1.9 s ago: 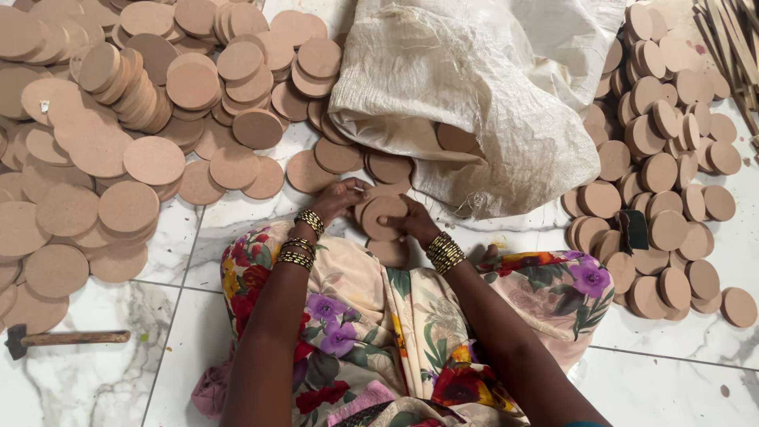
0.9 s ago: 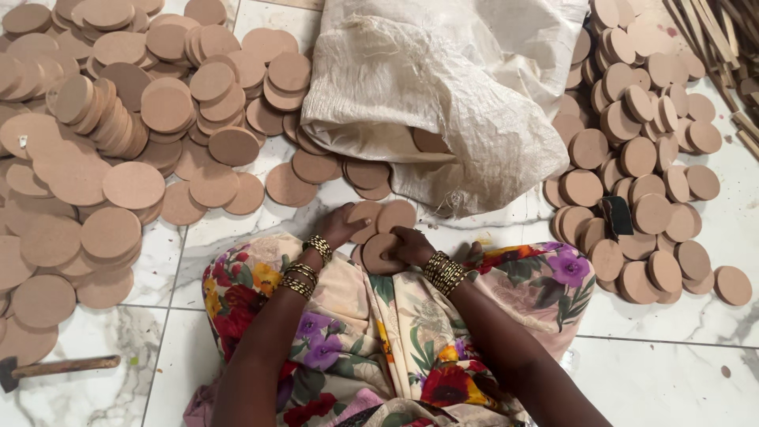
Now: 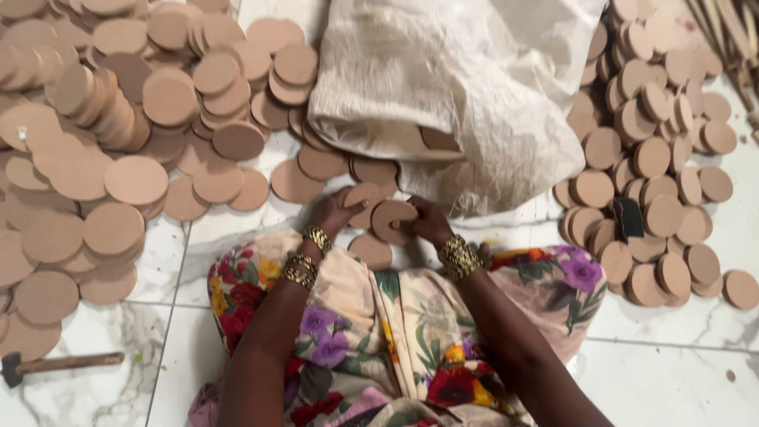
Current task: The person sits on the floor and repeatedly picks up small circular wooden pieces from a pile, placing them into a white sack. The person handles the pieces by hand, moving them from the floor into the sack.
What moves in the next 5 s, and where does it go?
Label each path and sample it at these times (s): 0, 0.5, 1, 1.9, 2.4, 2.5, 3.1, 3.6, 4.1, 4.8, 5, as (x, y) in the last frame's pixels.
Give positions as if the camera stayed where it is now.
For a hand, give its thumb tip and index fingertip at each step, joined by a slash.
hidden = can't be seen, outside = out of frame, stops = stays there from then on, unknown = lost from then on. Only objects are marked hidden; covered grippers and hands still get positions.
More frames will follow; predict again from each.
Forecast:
round wooden disc: (364, 204) (369, 181) (361, 178) (350, 193) (357, 188) (357, 186) (357, 208) (345, 195) (344, 196) (345, 201) (366, 202)
round wooden disc: (370, 253) (370, 253) (369, 250) (395, 174) (401, 177) (400, 175) (405, 196) hidden hidden hidden hidden
round wooden disc: (374, 168) (374, 168) (374, 168) (374, 168) (374, 168) (374, 168) (374, 168) (374, 168) (372, 178) (390, 211) (386, 192)
left hand: (371, 198)/(364, 183) (370, 175)/(365, 165) (364, 170)/(358, 158) (349, 167)/(348, 165) (356, 166)/(357, 166) (358, 167)/(359, 163) (370, 193)/(376, 186) (342, 163)/(345, 158) (345, 164)/(345, 162) (350, 169)/(349, 166) (362, 185)/(372, 167)
right hand: (392, 224)/(398, 213) (441, 119)/(450, 107) (372, 217)/(363, 216) (397, 167)/(400, 167) (402, 165)/(411, 159) (403, 164)/(409, 156) (409, 185)/(407, 171) (457, 127)/(463, 119) (369, 197)/(354, 163) (390, 198)/(392, 191) (384, 201)/(391, 184)

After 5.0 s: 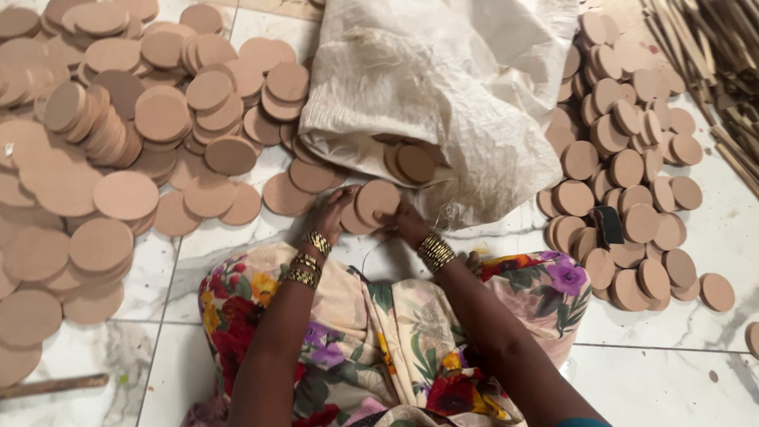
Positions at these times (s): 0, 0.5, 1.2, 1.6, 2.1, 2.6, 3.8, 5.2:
white woven sack: (439, 104) (441, 96) (445, 87) (440, 95) stops
round wooden disc: (378, 203) (406, 162) hidden hidden hidden hidden hidden hidden
round wooden disc: (286, 195) (286, 195) (286, 195) (293, 200) (312, 173) (337, 187) (338, 234) (334, 221)
small stack of wooden discs: (313, 173) (313, 173) (313, 173) (313, 173) (315, 164) (341, 182) (381, 214) (378, 212)
left hand: (354, 197)/(364, 179) (386, 163)/(386, 176) (386, 177)/(381, 186) (310, 182)/(281, 160) (340, 192)/(286, 131) (358, 215)/(326, 159) (342, 189)/(342, 189) (343, 194)/(331, 196)
right hand: (376, 212)/(382, 197) (407, 160)/(412, 140) (446, 133)/(456, 117) (343, 223)/(343, 199) (298, 148)/(290, 135) (327, 198)/(327, 160) (383, 205)/(383, 192) (371, 198)/(372, 191)

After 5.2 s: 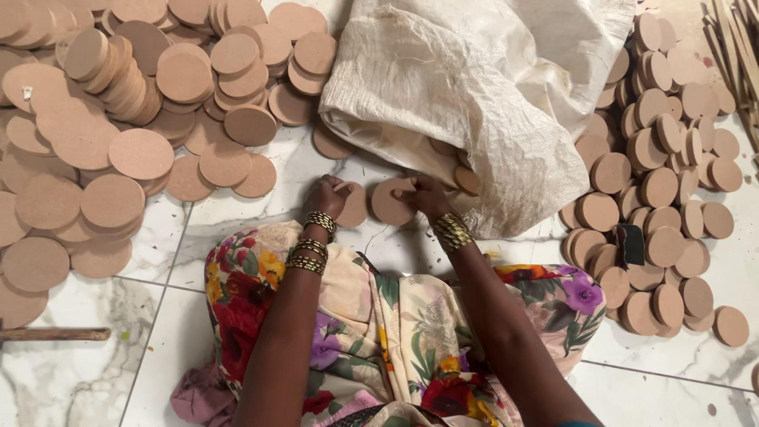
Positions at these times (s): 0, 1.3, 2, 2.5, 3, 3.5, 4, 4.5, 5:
white woven sack: (472, 104) (472, 104) (472, 104) (472, 104) (472, 104) (472, 104) (493, 57) (487, 84) (487, 84)
round wooden disc: (347, 205) (369, 193) hidden hidden hidden hidden hidden hidden hidden
small stack of wooden discs: (394, 202) (391, 224) (467, 161) hidden hidden hidden hidden hidden hidden
round wooden disc: (291, 103) (291, 103) (291, 103) (291, 103) (291, 103) (291, 103) (291, 103) (291, 103) (277, 138)
bunch of wooden discs: (313, 59) (313, 59) (313, 59) (313, 59) (313, 59) (313, 59) (313, 59) (315, 72) (324, 129)
left hand: (360, 179)/(347, 179) (379, 210)/(365, 157) (387, 178)/(372, 151) (400, 158)/(375, 127) (377, 153)/(361, 131) (304, 133)/(306, 126) (306, 135)/(292, 132) (295, 133)/(280, 135) (291, 135)/(257, 148)
right hand: (389, 187)/(390, 179) (389, 208)/(388, 192) (477, 122)/(475, 115) (432, 148)/(435, 127) (473, 104)/(485, 86) (336, 157)/(326, 131) (332, 68)/(353, 30) (286, 31)/(314, 21) (307, 98)/(320, 73)

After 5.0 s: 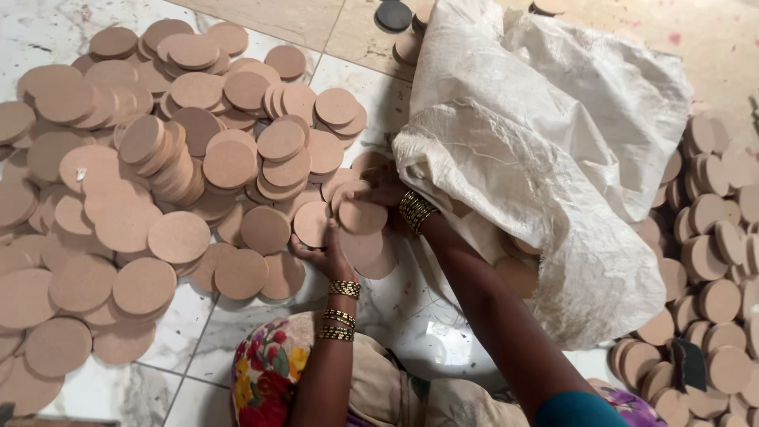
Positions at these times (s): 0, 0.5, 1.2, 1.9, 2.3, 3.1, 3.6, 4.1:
round wooden disc: (314, 224) (320, 226) (361, 264) (371, 259) (382, 262) (450, 276) (491, 240) (491, 240)
bunch of wooden discs: (361, 211) (360, 224) (394, 291) (394, 299) (393, 307) (383, 319) stops
round wooden disc: hidden (395, 222) (435, 318) (433, 359) stops
left hand: (328, 220)/(291, 229) (327, 233)/(296, 232) (363, 262)/(336, 248) (362, 260)/(353, 254) (359, 259)/(356, 249) (378, 254)/(382, 247) (376, 260)/(363, 253) (387, 342)/(375, 275)
right hand: (347, 185)/(361, 157) (357, 180)/(370, 159) (408, 287)/(426, 242) (403, 286)/(417, 282) (394, 302)/(402, 290) (472, 274)/(463, 270) (468, 280)/(452, 274) (425, 347)/(423, 310)

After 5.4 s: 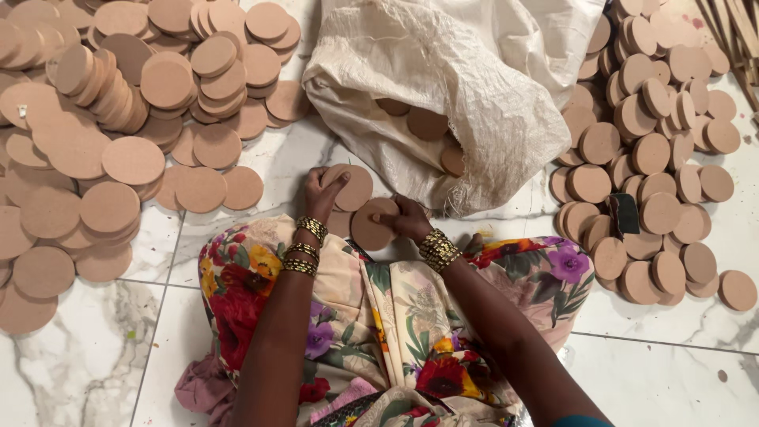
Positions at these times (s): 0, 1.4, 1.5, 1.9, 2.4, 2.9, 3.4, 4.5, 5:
round wooden disc: (375, 224) (428, 123) (428, 123) (428, 123) (428, 123) (428, 123) (428, 123) hidden hidden
round wooden disc: (338, 225) (340, 216) (343, 216) (354, 228) (347, 185) (350, 179) (331, 168) (425, 126) hidden
round wooden disc: hidden hidden hidden hidden (392, 203) (371, 216) (377, 227) (429, 132) hidden
left hand: (349, 166)/(333, 160) (340, 233)/(324, 188) (343, 235)/(326, 191) (358, 248)/(351, 199) (350, 170)/(340, 163) (342, 169)/(339, 166) (321, 158)/(315, 157) (345, 167)/(346, 164) (274, 142)/(224, 145)
right hand: (373, 216)/(384, 199) (386, 219)/(380, 202) (390, 220)/(382, 197) (389, 217)/(387, 194) (398, 200)/(400, 186) (376, 207)/(383, 179) (371, 234)/(378, 201) (439, 115)/(437, 113) (415, 137)/(435, 111)

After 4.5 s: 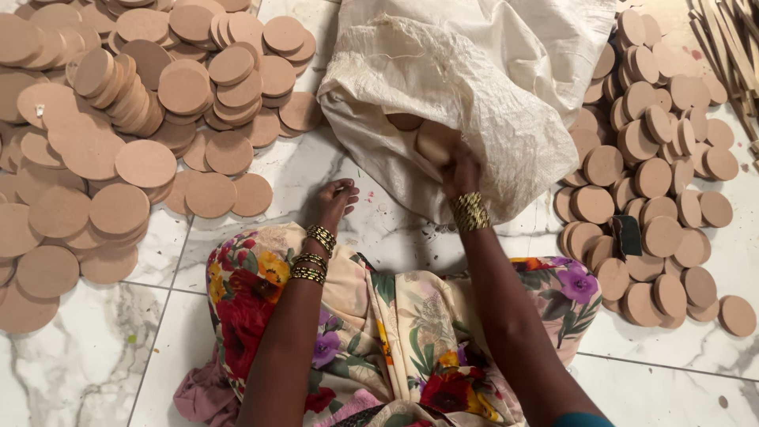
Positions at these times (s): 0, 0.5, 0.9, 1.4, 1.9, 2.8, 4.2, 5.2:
round wooden disc: (210, 195) (210, 195) (203, 188) (223, 178) hidden hidden hidden hidden
heap of wooden discs: (115, 135) (115, 135) (115, 135) (115, 135) (115, 135) (115, 135) (133, 135) (147, 166)
left hand: (354, 179)/(356, 176) (286, 152)/(237, 152) (225, 162)/(171, 171) (203, 145)/(171, 161) (228, 126)/(188, 117) (297, 168)/(262, 168) (141, 137)/(67, 134) outside
right hand: (450, 132)/(447, 130) (424, 152)/(445, 127) (397, 173)/(400, 154) (262, 117)/(270, 83) (209, 68)/(219, 39) (287, 170)/(285, 130) (328, 210)/(331, 170) (316, 199)/(322, 160)

